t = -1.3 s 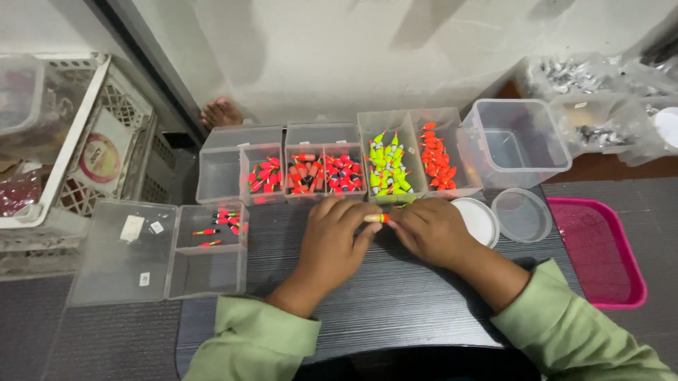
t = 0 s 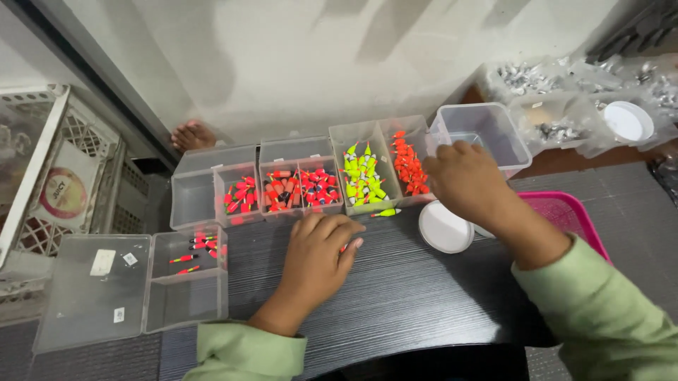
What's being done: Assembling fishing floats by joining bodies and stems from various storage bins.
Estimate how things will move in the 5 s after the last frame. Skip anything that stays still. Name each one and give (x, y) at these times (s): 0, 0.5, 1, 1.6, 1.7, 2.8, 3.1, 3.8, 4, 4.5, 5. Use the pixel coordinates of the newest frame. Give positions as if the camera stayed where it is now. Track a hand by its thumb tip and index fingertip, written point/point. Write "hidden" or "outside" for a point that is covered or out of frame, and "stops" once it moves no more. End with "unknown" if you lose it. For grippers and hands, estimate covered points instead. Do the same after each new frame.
red float with dark tip: hidden hidden hidden hidden (366, 239) (362, 240) (363, 240) (363, 239) (364, 240) (365, 240) (225, 227)
left hand: (359, 243)/(362, 229) (362, 242)/(362, 232) (366, 242)/(363, 222) (357, 244)/(355, 235) (355, 242)/(353, 236) (353, 241)/(354, 238) (354, 241)/(355, 239) (353, 242)/(355, 237) (355, 243)/(356, 238) (355, 242)/(357, 235) (216, 238)/(208, 252)
right hand: (434, 176)/(433, 170) (422, 168)/(427, 164) (440, 185)/(428, 181) (372, 244)/(365, 233) (376, 244)/(373, 231) (367, 249)/(367, 230) (367, 248)/(366, 230) (369, 247)/(370, 229) (370, 243)/(369, 234) (371, 245)/(370, 232) (403, 212)/(401, 202)

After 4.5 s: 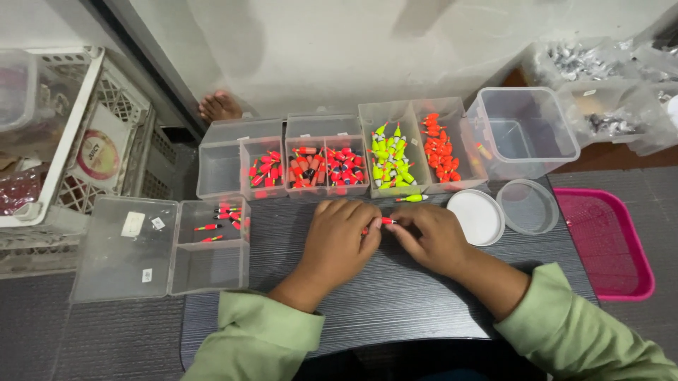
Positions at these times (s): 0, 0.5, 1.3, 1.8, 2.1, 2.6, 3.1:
red float with dark tip: (387, 221) (249, 198) hidden hidden hidden hidden hidden
neon yellow float with white end: (414, 198) (414, 198) (396, 210) (385, 223) stops
left hand: (377, 222)/(379, 216) (240, 208)/(231, 221) (374, 229)/(372, 206) (374, 228)/(373, 228) (370, 224)/(372, 224) stops
right hand: (392, 227)/(393, 214) (428, 196)/(427, 185) (402, 215)/(406, 204) (391, 226)/(392, 217) (388, 232)/(390, 213) (390, 229)/(392, 213) (390, 236)/(395, 206)

